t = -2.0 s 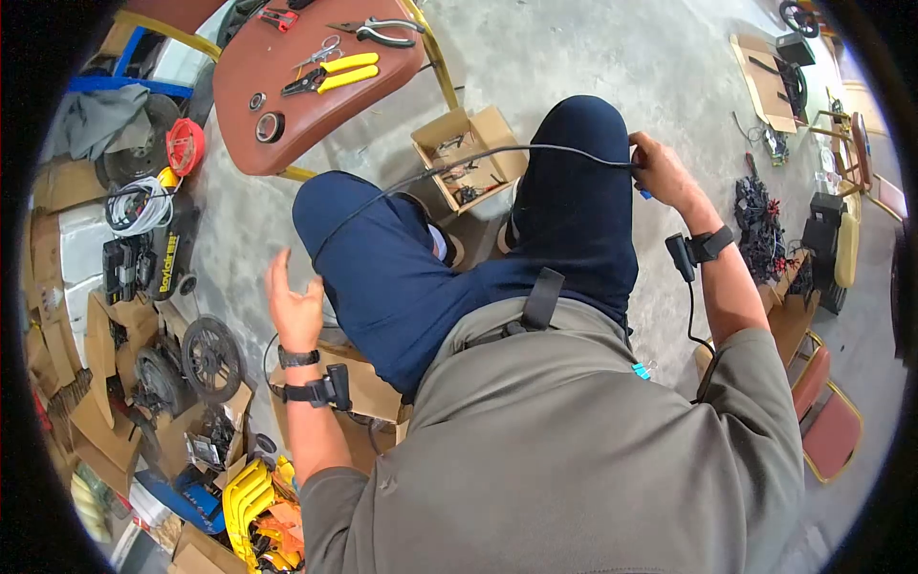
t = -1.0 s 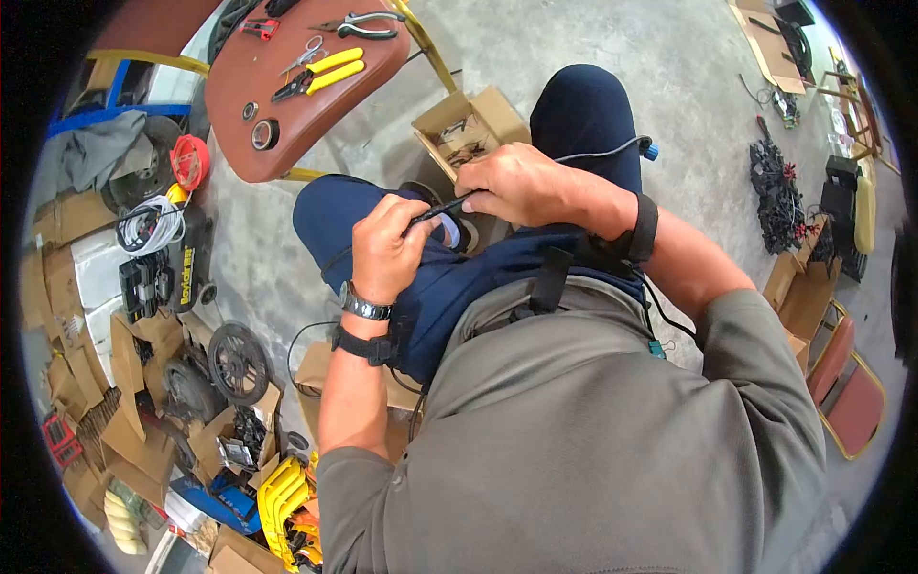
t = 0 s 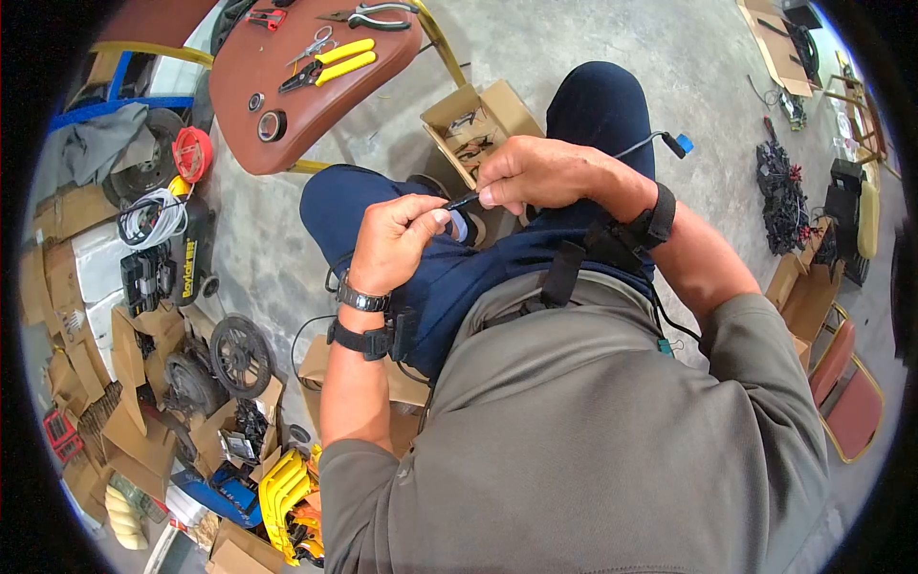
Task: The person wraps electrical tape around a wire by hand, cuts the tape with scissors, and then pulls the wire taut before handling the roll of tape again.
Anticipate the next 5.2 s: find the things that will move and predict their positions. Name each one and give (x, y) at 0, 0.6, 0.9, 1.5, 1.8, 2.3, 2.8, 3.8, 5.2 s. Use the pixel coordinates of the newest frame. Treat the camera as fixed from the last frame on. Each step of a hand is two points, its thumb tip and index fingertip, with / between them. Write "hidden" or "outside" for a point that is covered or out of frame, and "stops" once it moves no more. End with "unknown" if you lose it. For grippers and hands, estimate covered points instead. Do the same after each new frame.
black cable with blue and yellow connectors: (462, 201) (460, 219) (461, 231) (463, 230) (462, 233) (459, 227) (460, 229) (475, 231) (444, 150)
left hand: (443, 217)/(445, 211) (455, 229)/(450, 222) (454, 249)/(451, 241) (459, 240)/(456, 244) (456, 237)/(454, 239) (456, 234)/(456, 238) (461, 238)/(459, 234) (468, 247)/(463, 241) (341, 204)/(333, 217)
right hand: (485, 202)/(495, 207) (480, 221)/(480, 213) (481, 233)/(486, 224) (479, 235)/(489, 222) (477, 237)/(484, 223) (476, 235)/(483, 221) (474, 234)/(482, 221) (502, 237)/(497, 226) (581, 78)/(605, 103)

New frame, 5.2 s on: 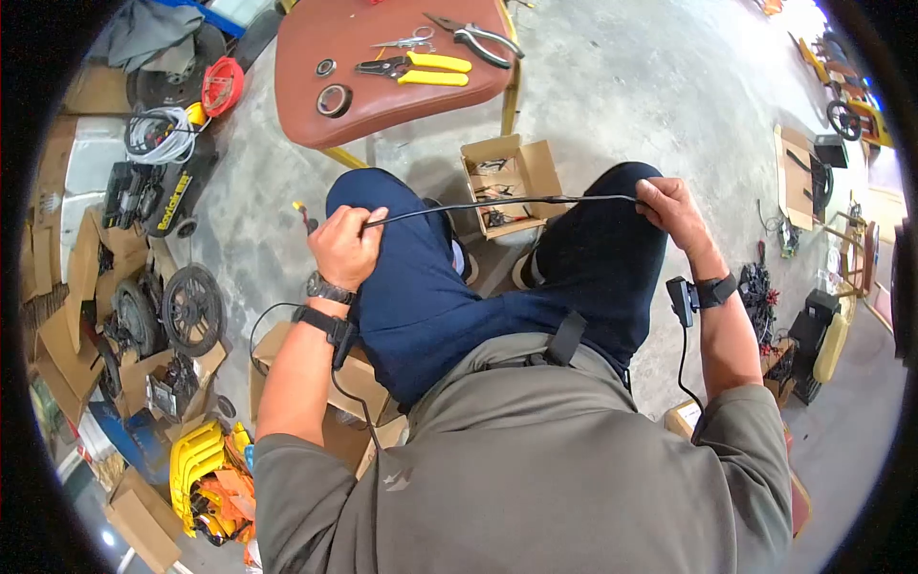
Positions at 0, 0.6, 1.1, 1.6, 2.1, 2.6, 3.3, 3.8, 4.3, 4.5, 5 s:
black cable with blue and yellow connectors: (502, 202) (481, 188) (480, 185) (481, 185) (479, 183) (500, 201) (517, 220) (519, 218) (510, 212) (503, 207) (492, 247)
left hand: (381, 212)/(369, 222) (389, 205)/(374, 216) (392, 206)/(377, 214) (391, 206)/(376, 216) (392, 206)/(375, 218) (407, 228)/(390, 242) (403, 237)/(389, 247) (405, 238)/(391, 248) (401, 235)/(387, 247) (399, 235)/(383, 252) (395, 251)/(370, 262)
right hand: (638, 183)/(648, 211) (640, 175)/(658, 198) (641, 173)/(660, 195) (643, 173)/(659, 195) (643, 172)/(656, 197) (659, 166)/(668, 189) (657, 159)/(664, 183) (660, 161)/(667, 184) (655, 162)/(662, 185) (656, 167)/(661, 191) (679, 258)/(679, 266)

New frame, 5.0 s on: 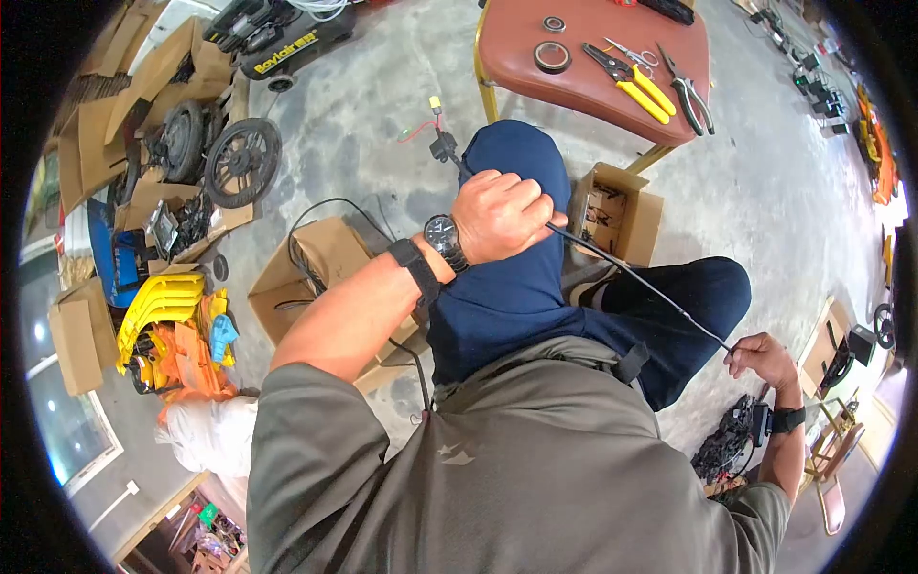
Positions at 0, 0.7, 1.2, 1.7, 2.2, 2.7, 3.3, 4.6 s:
black cable with blue and yellow connectors: (620, 265) (624, 262) (627, 258) (630, 248) (633, 235) (638, 239) (667, 269) (647, 223)
left hand: (556, 220)/(532, 217) (544, 239)/(531, 215) (543, 236)/(531, 213) (545, 233)/(534, 213) (544, 231)/(531, 213) (546, 231)/(531, 214) (509, 219)/(498, 206) (469, 166)/(442, 166)
right hand: (733, 356)/(729, 363) (736, 350)/(736, 363) (737, 350)/(736, 362) (744, 327)/(748, 346) (749, 322)/(744, 339) (763, 326)/(757, 341) (758, 320)/(753, 327) (749, 291)/(750, 310)

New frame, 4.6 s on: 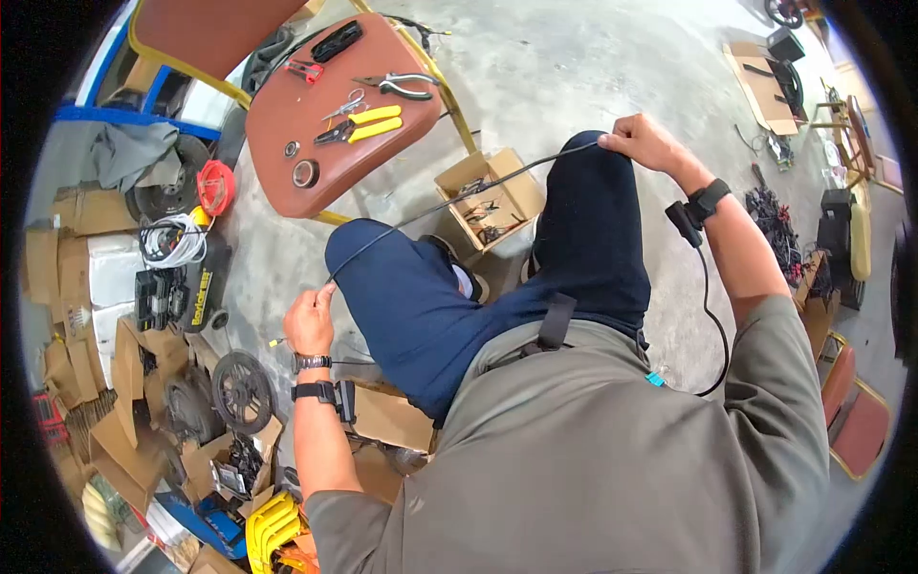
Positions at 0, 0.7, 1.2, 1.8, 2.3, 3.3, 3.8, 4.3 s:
black cable with blue and yellow connectors: (456, 199) (459, 162) (449, 174) (450, 172) (439, 177) (512, 272) (512, 286) (501, 292)
left hand: (330, 288)/(319, 302) (330, 252)/(326, 252) (331, 264)/(333, 255) (330, 259)/(328, 256) (295, 309)/(286, 301) (446, 338)/(443, 320) (510, 299)/(504, 290) (503, 301)/(496, 302)
right hand: (600, 138)/(625, 147) (603, 129)/(613, 135) (604, 154)/(609, 159) (609, 148)/(609, 150) (633, 199)/(627, 193) (603, 250)/(601, 243) (530, 289)/(528, 280) (513, 292)/(510, 287)

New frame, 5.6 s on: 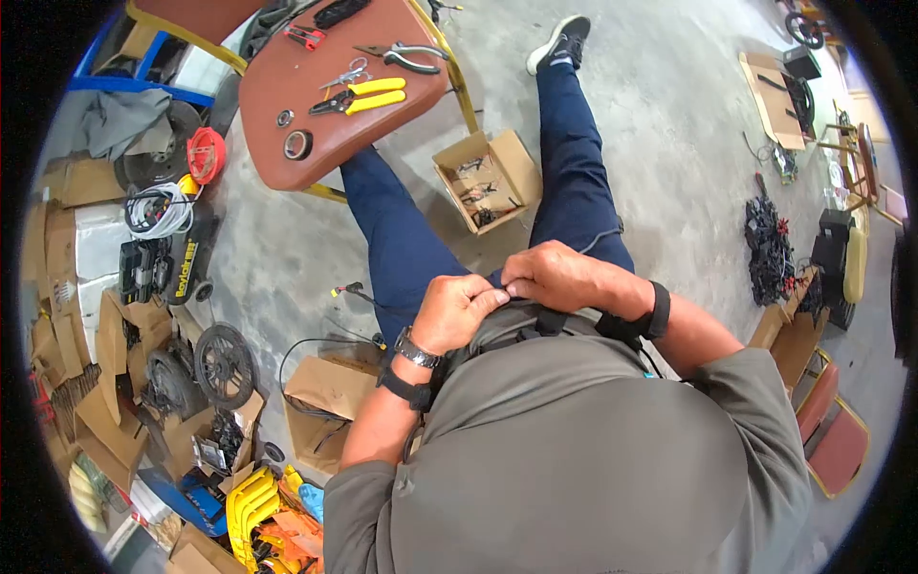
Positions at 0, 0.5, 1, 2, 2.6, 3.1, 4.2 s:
black cable with blue and yellow connectors: (503, 290) (503, 288) (498, 290) (499, 285) (496, 284) (500, 277) (494, 269)
left hand: (503, 294)/(494, 300) (503, 297)/(491, 308) (501, 301)/(494, 303) (503, 297)/(493, 292) (500, 295)/(486, 294) (501, 287)/(490, 283) (488, 279)/(483, 268)
right hand: (514, 291)/(512, 287) (511, 293)/(504, 285) (507, 294)/(504, 292) (508, 287)/(507, 281) (510, 285)/(508, 277) (514, 283)/(509, 273) (509, 277)/(507, 263)

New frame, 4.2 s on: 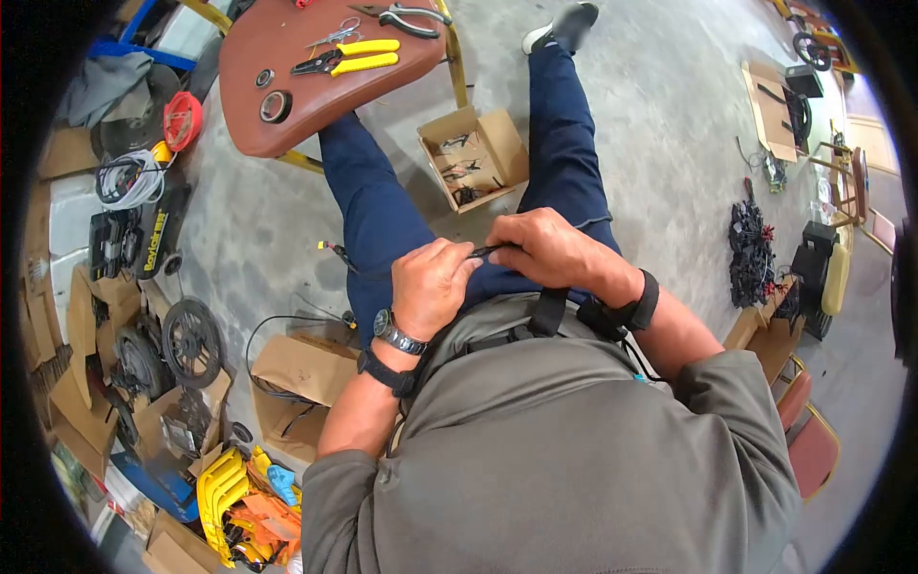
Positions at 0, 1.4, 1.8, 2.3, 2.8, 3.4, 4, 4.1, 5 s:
black cable with blue and yellow connectors: (482, 251) (473, 234) (396, 205) (375, 189) (384, 140) hidden (370, 116) (413, 74) (235, 99)
left hand: (475, 262)/(470, 249) (384, 263)/(379, 261) (291, 260)/(290, 264) (292, 259)/(279, 262) (276, 258)/(269, 251) (358, 169)/(359, 162) (400, 196)/(397, 123) (362, 194)/(374, 137) (105, 252)/(112, 249)
right hand: (498, 262)/(496, 246) (587, 225)/(593, 217) (603, 195)/(606, 195) (594, 168)/(596, 178) (615, 149)/(603, 149) unknown

